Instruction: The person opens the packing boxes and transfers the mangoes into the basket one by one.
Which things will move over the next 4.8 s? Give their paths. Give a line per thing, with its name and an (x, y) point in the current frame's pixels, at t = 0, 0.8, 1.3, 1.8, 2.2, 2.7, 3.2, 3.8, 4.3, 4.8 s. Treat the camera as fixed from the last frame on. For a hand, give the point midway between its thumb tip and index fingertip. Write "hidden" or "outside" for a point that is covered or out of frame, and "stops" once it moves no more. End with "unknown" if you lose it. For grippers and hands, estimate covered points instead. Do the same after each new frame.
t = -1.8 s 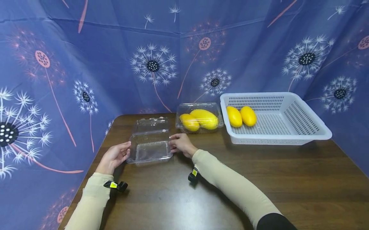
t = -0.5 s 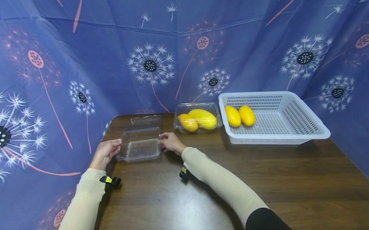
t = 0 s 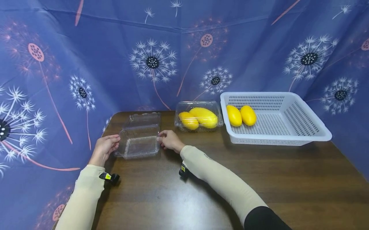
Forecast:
left hand: (122, 138) (118, 137) (117, 136) (114, 132) (118, 128) (132, 122) (146, 118) (158, 114) (172, 113) (180, 113)
right hand: (160, 138) (161, 138) (163, 138) (167, 136) (173, 133) (182, 126) (189, 121) (198, 112) (206, 108) (209, 107)

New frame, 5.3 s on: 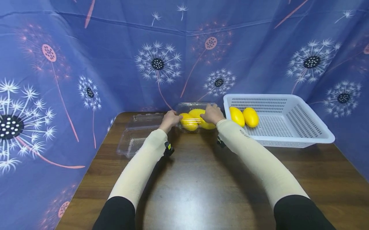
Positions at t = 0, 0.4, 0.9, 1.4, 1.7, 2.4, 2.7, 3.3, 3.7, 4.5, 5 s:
clear clamshell box with two mangoes: (198, 118) (197, 118) (197, 118) (196, 118) (195, 118) (192, 118) (191, 116) (191, 114) (193, 113) (196, 123) (199, 135)
left hand: (182, 114) (181, 115) (182, 116) (181, 116) (179, 116) (177, 115) (176, 115) (174, 112) (173, 113) (175, 125) (174, 139)
right hand: (209, 109) (214, 108) (212, 114) (213, 116) (211, 116) (210, 115) (210, 113) (213, 108) (216, 107) (224, 117) (227, 132)

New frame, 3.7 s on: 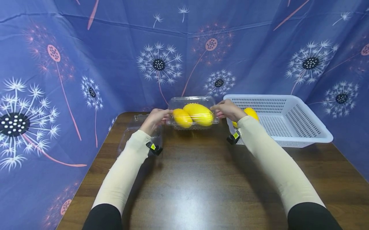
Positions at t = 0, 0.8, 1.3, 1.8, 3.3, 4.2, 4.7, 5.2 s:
clear clamshell box with two mangoes: (193, 113) (197, 122) (199, 135) (199, 143) (197, 150) stops
left hand: (174, 113) (176, 124) (175, 139) (176, 147) (174, 154) (174, 159) (175, 162) (175, 164)
right hand: (216, 108) (224, 117) (227, 131) (228, 140) (224, 147) (228, 158) (229, 161) (226, 164)

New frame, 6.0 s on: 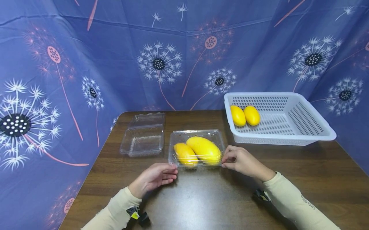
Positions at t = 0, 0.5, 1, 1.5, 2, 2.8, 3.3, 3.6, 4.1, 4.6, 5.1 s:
left hand: (179, 170) (188, 169) (200, 169) (209, 168) (216, 167) (218, 167) (223, 168) stops

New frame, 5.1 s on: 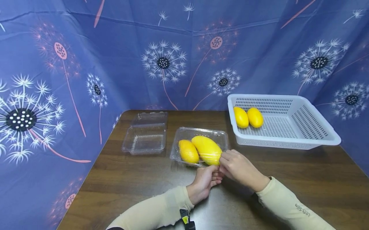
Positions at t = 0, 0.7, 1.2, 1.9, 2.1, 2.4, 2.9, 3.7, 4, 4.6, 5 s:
left hand: (226, 171) (227, 170) (223, 168) (215, 165) (212, 164) (205, 163) (195, 161) stops
right hand: (226, 166) (229, 162) (229, 164) (229, 164) (229, 163) (230, 163) (231, 162) (231, 165) (229, 164) (215, 161) (209, 160)

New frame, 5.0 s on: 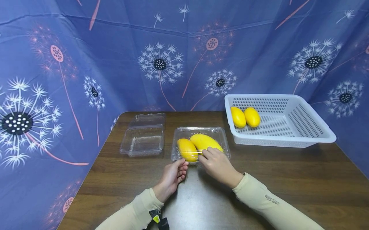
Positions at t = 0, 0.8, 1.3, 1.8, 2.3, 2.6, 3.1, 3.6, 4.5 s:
left hand: (190, 163) (190, 163) (190, 164) (193, 168) (193, 167) (193, 167) (192, 167) (189, 168) (178, 159)
right hand: (207, 160) (194, 158) (191, 158) (190, 148) (195, 148) (198, 148) (205, 147) (207, 146) (207, 144)

